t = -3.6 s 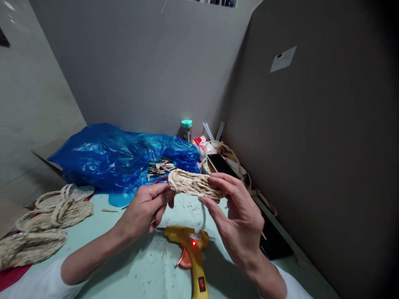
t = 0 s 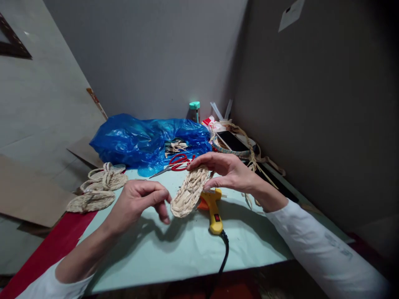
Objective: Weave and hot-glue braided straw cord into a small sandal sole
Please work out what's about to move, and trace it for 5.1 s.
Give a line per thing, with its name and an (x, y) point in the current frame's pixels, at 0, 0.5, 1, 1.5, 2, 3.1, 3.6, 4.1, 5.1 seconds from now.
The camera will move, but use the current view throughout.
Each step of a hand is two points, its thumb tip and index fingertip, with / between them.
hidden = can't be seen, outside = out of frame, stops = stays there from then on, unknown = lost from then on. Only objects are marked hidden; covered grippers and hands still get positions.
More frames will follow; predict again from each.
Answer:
small braided straw sole with trailing cord: (190, 192) (185, 197) (196, 199) (196, 200) (201, 204) (211, 200) (209, 198) (206, 191) (194, 189)
left hand: (171, 193)/(168, 206) (176, 189)/(182, 186) (199, 197)/(202, 194) (202, 205)/(202, 199) (204, 205)/(205, 203) (215, 200)/(214, 197) (213, 197)/(212, 199) (209, 189)/(212, 184) (197, 186)/(204, 175)
right hand: (203, 190)/(193, 167) (198, 195)/(185, 171) (234, 210)/(228, 203) (211, 229)/(208, 209) (214, 221)/(215, 203) (230, 213)/(226, 186) (215, 201)/(213, 211) (248, 194)/(261, 231) (223, 198)/(218, 209)

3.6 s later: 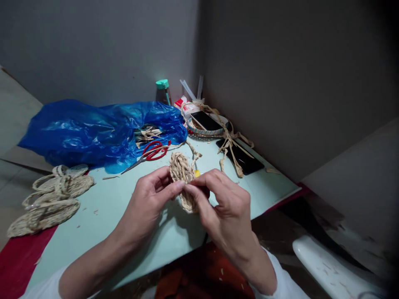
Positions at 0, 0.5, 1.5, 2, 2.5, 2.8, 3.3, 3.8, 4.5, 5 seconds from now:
small braided straw sole with trailing cord: (185, 182) (180, 176) (168, 176) (166, 173) (164, 172) (165, 172) (164, 173) (165, 177) (163, 176) (156, 175)
left hand: (188, 180)/(187, 182) (183, 174)/(187, 167) (171, 172)/(177, 160) (169, 172)/(172, 159) (167, 170)/(169, 157) (169, 171)/(171, 159) (168, 175)/(171, 164) (170, 175)/(173, 166) (166, 173)/(173, 162) (159, 169)/(164, 160)
right hand: (190, 184)/(189, 194) (220, 170)/(234, 203) (198, 179)/(194, 191) (198, 180)/(194, 191) (194, 175)/(182, 166) (178, 183)/(178, 186) (177, 182)/(178, 194) (178, 185)/(169, 188) (202, 171)/(194, 180) (197, 177)/(197, 189)

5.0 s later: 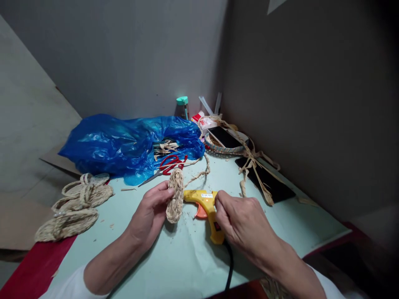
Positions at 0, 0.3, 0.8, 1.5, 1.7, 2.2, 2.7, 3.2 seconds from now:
small braided straw sole with trailing cord: (175, 195) (174, 198) (179, 202) (178, 205) (178, 203) (167, 186) (163, 181) (168, 184)
yellow hot glue gun: (208, 205) (208, 205) (208, 205) (208, 205) (208, 205) (203, 202) (218, 202) (222, 150)
left hand: (178, 189)/(183, 179) (175, 190)/(180, 182) (183, 194)/(184, 193) (181, 197)/(184, 200) (182, 195)/(185, 196) (174, 179)/(171, 176) (165, 175)/(165, 170) (169, 174)/(171, 166)
right hand: (218, 203)/(218, 216) (214, 207)/(220, 223) (218, 211)/(211, 220) (173, 183)/(193, 193) (173, 181)/(191, 192) (203, 210)/(213, 206) (229, 212)/(230, 205) (214, 170)/(211, 181)

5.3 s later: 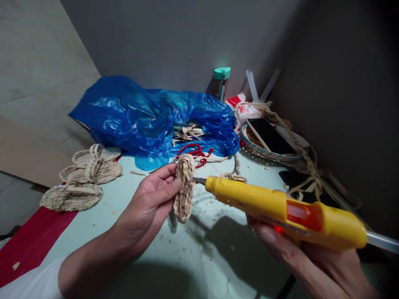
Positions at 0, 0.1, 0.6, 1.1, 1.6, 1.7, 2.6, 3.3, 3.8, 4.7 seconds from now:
yellow hot glue gun: (284, 214) (282, 214) (281, 212) (281, 211) (285, 209) (287, 209) (291, 205) (288, 203) (290, 204) (296, 207)
left hand: (187, 176)/(190, 166) (187, 176)/(190, 167) (188, 178)/(191, 167) (190, 179)/(191, 168) (191, 180)/(192, 169) (191, 180)/(193, 170) (194, 182)/(194, 172) (192, 184)/(192, 173) (191, 182)/(189, 172) (186, 183)/(190, 173)
right hand: (261, 240)/(248, 213) (259, 240)/(246, 213) (260, 237)/(244, 215) (261, 236)/(246, 212) (258, 221)/(250, 225) (259, 219)/(249, 223) (262, 214)/(242, 214) (263, 216)/(264, 234) (264, 217)/(267, 236) (264, 216)/(261, 231)

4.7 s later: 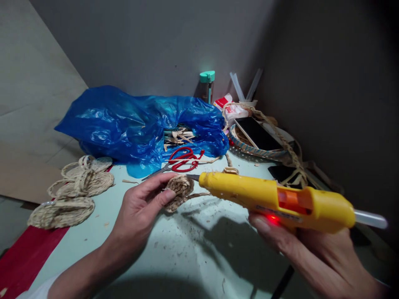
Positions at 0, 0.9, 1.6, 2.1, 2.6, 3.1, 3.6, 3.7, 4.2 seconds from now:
small braided straw sole with trailing cord: (178, 193) (176, 190) (174, 189) (156, 176) (169, 195) (180, 213) (187, 222) (188, 223) (190, 229)
yellow hot glue gun: (276, 202) (276, 203) (263, 200) (225, 222) (218, 233) stops
left hand: (176, 187)/(180, 178) (176, 184)/(176, 175) (179, 184)/(175, 171) (162, 170)/(160, 162) (173, 187)/(174, 170) (184, 200)/(187, 182) (191, 208)/(197, 187) (192, 209)/(198, 188) (199, 213)/(208, 194)
right hand: (248, 214)/(246, 229) (248, 221)/(238, 220) (242, 217)/(231, 215) (216, 229)/(220, 268) (214, 197)/(218, 211) (205, 187)/(211, 188) (208, 194)/(216, 191) (209, 196)/(217, 193) (211, 202)/(222, 202)

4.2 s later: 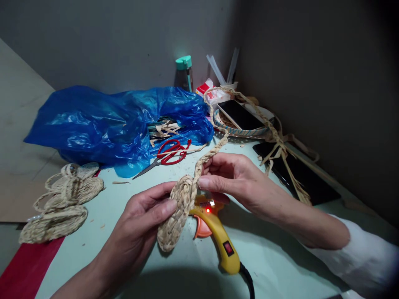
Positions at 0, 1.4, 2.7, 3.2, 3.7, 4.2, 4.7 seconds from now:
small braided straw sole with trailing cord: (176, 213) (182, 226) (174, 206) (180, 206) (180, 202) (179, 188) (177, 189)
left hand: (184, 198)/(192, 180) (208, 233)/(204, 212) (193, 203)/(190, 196) (188, 207)/(191, 199) (192, 212)/(191, 177) (179, 184)/(185, 174) (178, 185)/(183, 173)
right hand: (192, 186)/(204, 184) (208, 196)/(210, 191) (199, 194)/(197, 199) (201, 196)/(210, 214) (194, 192)/(205, 206) (211, 162)/(212, 172) (207, 198)/(197, 196)

